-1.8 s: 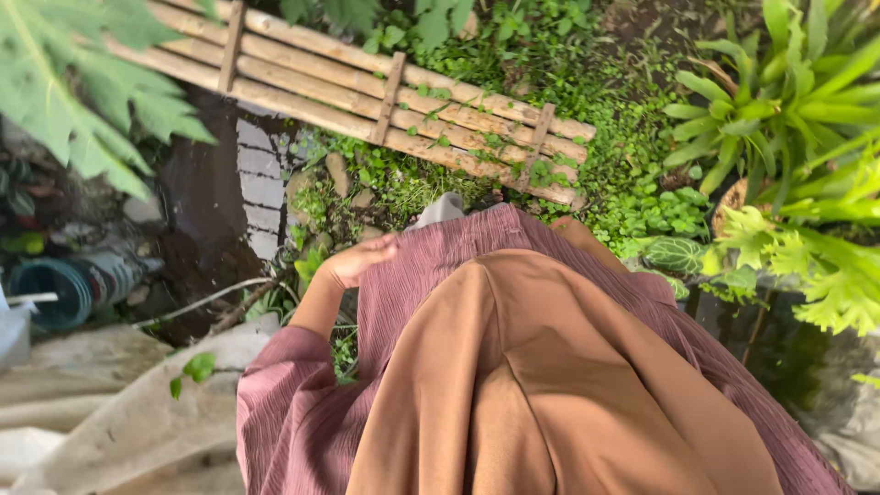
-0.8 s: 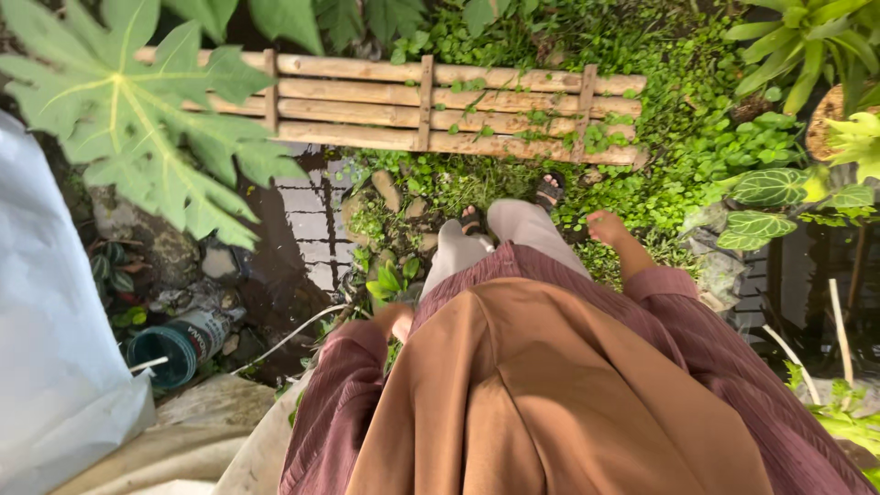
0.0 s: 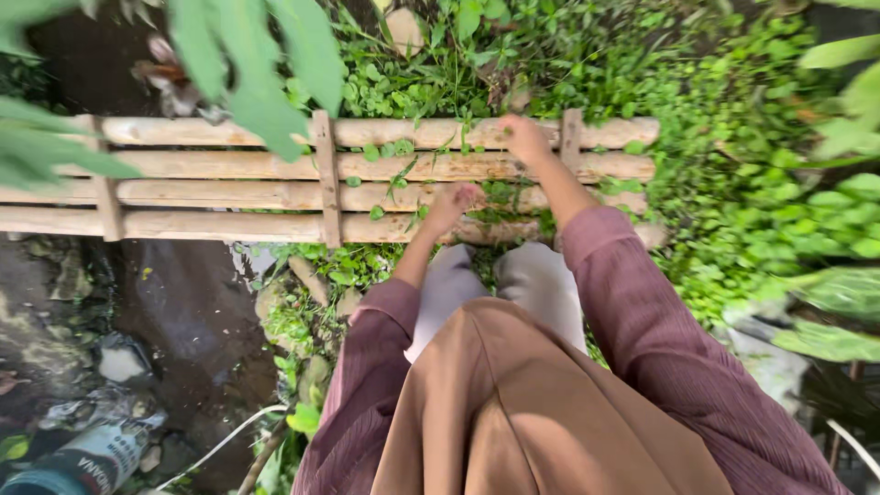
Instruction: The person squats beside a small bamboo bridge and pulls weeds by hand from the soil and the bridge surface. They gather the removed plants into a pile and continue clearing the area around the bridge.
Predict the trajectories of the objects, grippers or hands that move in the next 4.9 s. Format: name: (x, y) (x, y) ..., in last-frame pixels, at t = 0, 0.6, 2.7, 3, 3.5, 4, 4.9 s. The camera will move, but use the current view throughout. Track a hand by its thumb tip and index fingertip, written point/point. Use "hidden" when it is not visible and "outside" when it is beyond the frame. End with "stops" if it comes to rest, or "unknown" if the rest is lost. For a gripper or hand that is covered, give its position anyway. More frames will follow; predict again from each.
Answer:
bunch of green weeds: (516, 94) (492, 69) (465, 65) (484, 75) (463, 83) (507, 81) (437, 92)
left hand: (484, 183)/(490, 172) (433, 99)/(443, 90) (432, 81)/(403, 30) (403, 85)/(383, 66) (453, 88)/(452, 93) (506, 65)/(500, 54) (434, 89)/(425, 75)
right hand: (486, 122)/(472, 105) (468, 86)/(472, 83) (435, 90)/(439, 58) (472, 91)/(477, 76) (474, 93)/(470, 83) unknown

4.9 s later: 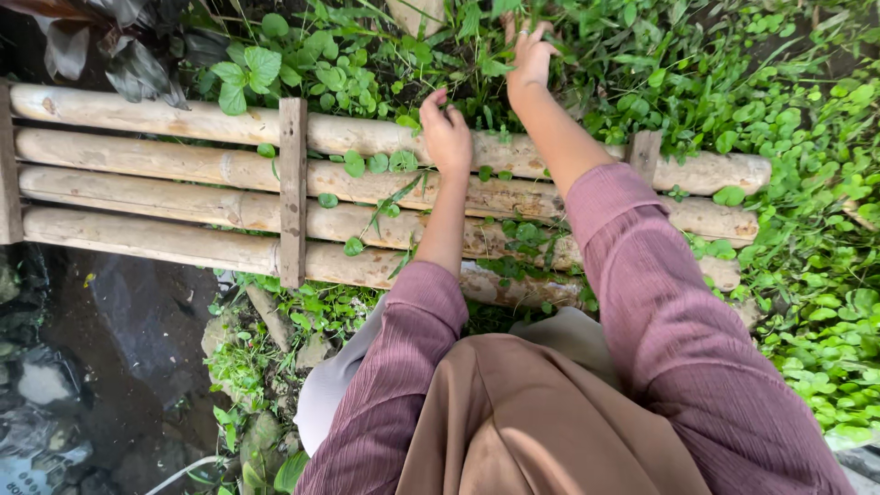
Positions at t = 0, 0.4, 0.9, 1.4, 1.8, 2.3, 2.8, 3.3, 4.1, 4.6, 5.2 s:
bunch of green weeds: (454, 94) (478, 72) (521, 45) (509, 54) (521, 60) (510, 65) (496, 75) (510, 77) (513, 72) (504, 50) (513, 75)
left hand: (451, 91)/(440, 71) (473, 77)/(464, 69) (531, 36)/(502, 47) (511, 13)/(497, 22) (540, 34)/(521, 52) (530, 60)/(500, 88) (514, 73)/(494, 77) (537, 74)/(505, 98) (536, 76)/(509, 83) (506, 27)/(536, 34) (537, 23)/(509, 27)
right hand: (503, 41)/outside (517, 84)/(522, 85) (533, 45)/(555, 18) (564, 45)/(592, 3) (561, 86)/outside (569, 62)/(575, 47) (510, 43)/(512, 37) (614, 11)/outside (631, 63)/(630, 67) (520, 63)/(526, 58) (606, 113)/(686, 44)

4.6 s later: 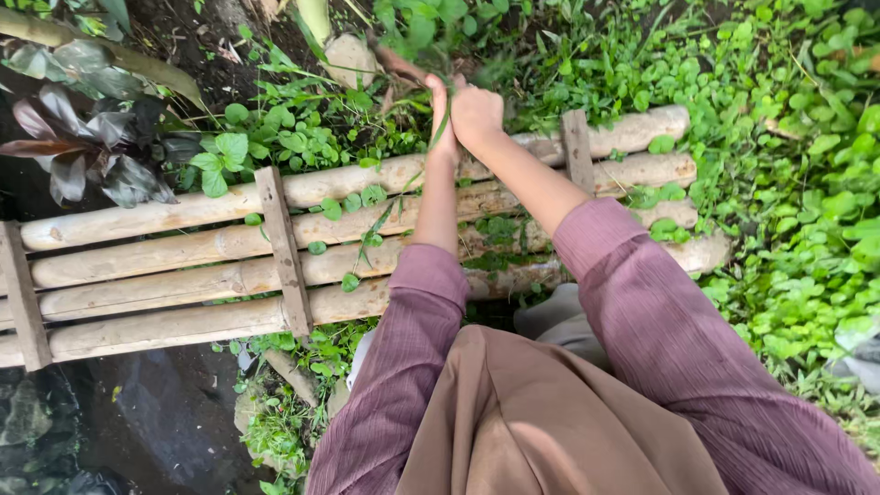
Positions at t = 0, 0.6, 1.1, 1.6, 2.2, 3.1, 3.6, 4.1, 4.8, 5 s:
bunch of green weeds: (433, 80) (449, 98) (447, 114) (448, 119) (447, 118) (432, 83) (400, 132) (426, 159) (413, 159) (384, 201)
left hand: (429, 61)/(459, 60) (454, 51)/(435, 61) (471, 95)/(428, 93) (471, 108)/(432, 105) (473, 98)/(435, 97) (450, 64)/(451, 74) (402, 128)/(376, 112) (419, 149)/(413, 130) (385, 163)/(381, 146) (364, 204)/(336, 178)
right hand: (449, 86)/(454, 81) (538, 107)/(585, 32) (594, 105)/(602, 102) (468, 40)/(470, 33) (465, 29)/(462, 5) (452, 97)/(454, 93) (406, 47)/(389, 39) outside (361, 94)/(408, 58) (382, 131)/(409, 78)

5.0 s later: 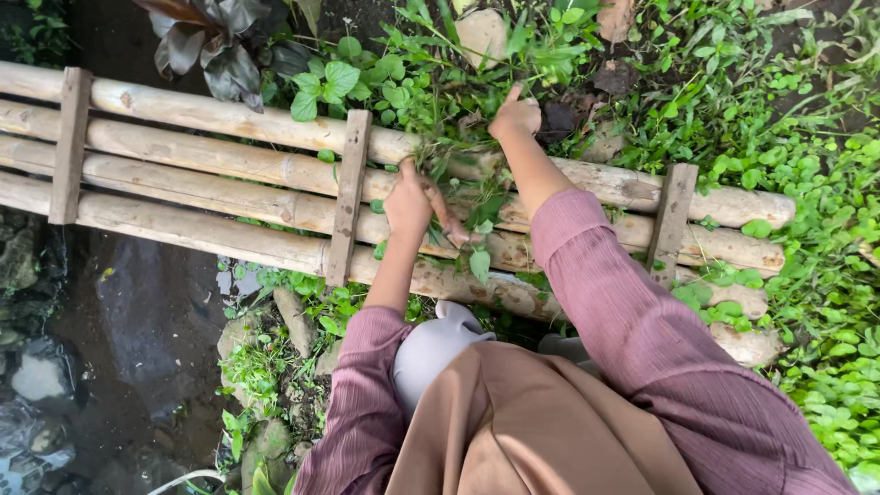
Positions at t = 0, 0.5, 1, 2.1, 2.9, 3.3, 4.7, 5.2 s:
bunch of green weeds: (451, 186) (474, 189) (383, 194) (437, 193) (394, 194) (376, 199) (383, 201) (389, 200)
left hand: (431, 180)/(415, 146) (461, 128)/(444, 137) (363, 159)/(368, 153) (435, 171)/(416, 152) (350, 156)/(339, 151) (348, 173)/(341, 166) (346, 169)/(335, 161) (355, 166)/(338, 156)
right hand: (481, 117)/(526, 76) (467, 141)/(467, 145) (402, 129)/(403, 125) (494, 107)/(491, 108) (390, 112)/(406, 13) (380, 78)/(354, 52) (527, 114)/(540, 102) (578, 154)/(586, 161)

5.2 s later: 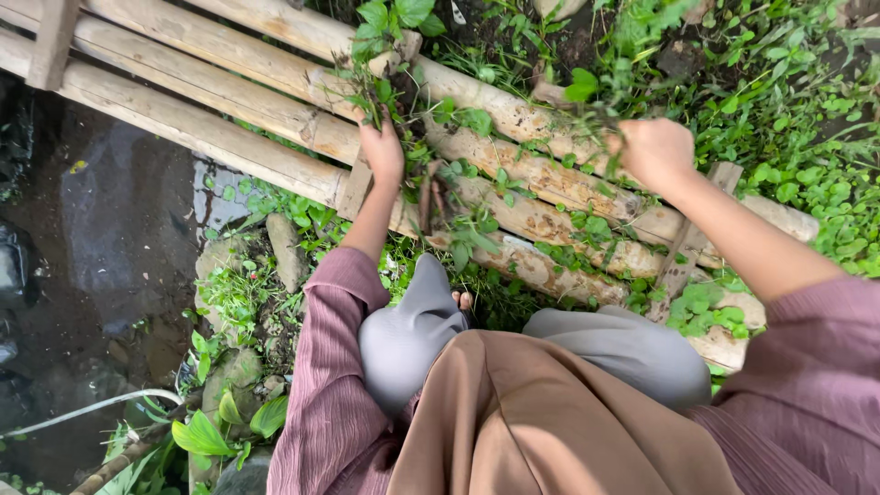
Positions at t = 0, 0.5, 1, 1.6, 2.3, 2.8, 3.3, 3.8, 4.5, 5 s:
bunch of green weeds: (413, 144) (514, 112) (521, 125) (492, 116) (414, 136) (414, 137) (453, 88) (498, 52) (488, 67) (496, 64)
left hand: (385, 98)/(368, 84) (500, 65)/(509, 65) (468, 143)/(437, 106) (510, 143)/(462, 47) (398, 144)/(387, 102) (404, 151)/(396, 103) (438, 114)/(422, 61) (512, 52)/(458, 8) (495, 50)/(439, 48) (508, 61)/(442, 44)
right hand: (616, 136)/(621, 146) (497, 111)/(511, 84) (534, 126)/(556, 112) (467, 94)/(482, 25) (421, 15)/outside (409, 13)/outside (487, 19)/outside outside/(539, 19) (595, 17)/outside (617, 19)/outside

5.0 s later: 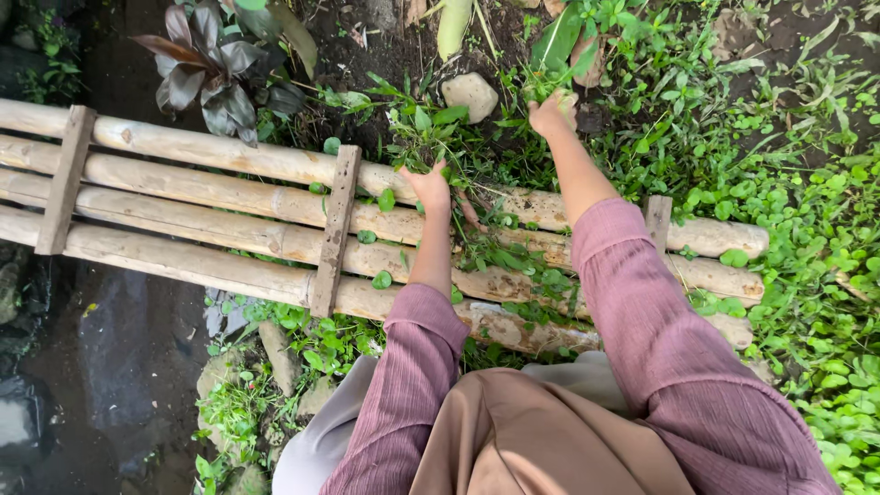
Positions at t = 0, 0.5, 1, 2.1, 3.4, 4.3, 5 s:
bunch of green weeds: (437, 151) (447, 148) (450, 140) (496, 126) (493, 151) (607, 142) hidden
left hand: (446, 147)/(388, 145) (451, 142)/(395, 151) (449, 129)/(394, 144) (510, 122)/(446, 93) (505, 137)/(446, 125) (513, 162)/(504, 135) (499, 251)/(504, 185)
right hand: (527, 98)/(561, 57) (480, 153)/(478, 145) (485, 134)/(449, 118) (496, 151)/(495, 141) (633, 122)/(625, 125) (616, 105)/(627, 110) unknown

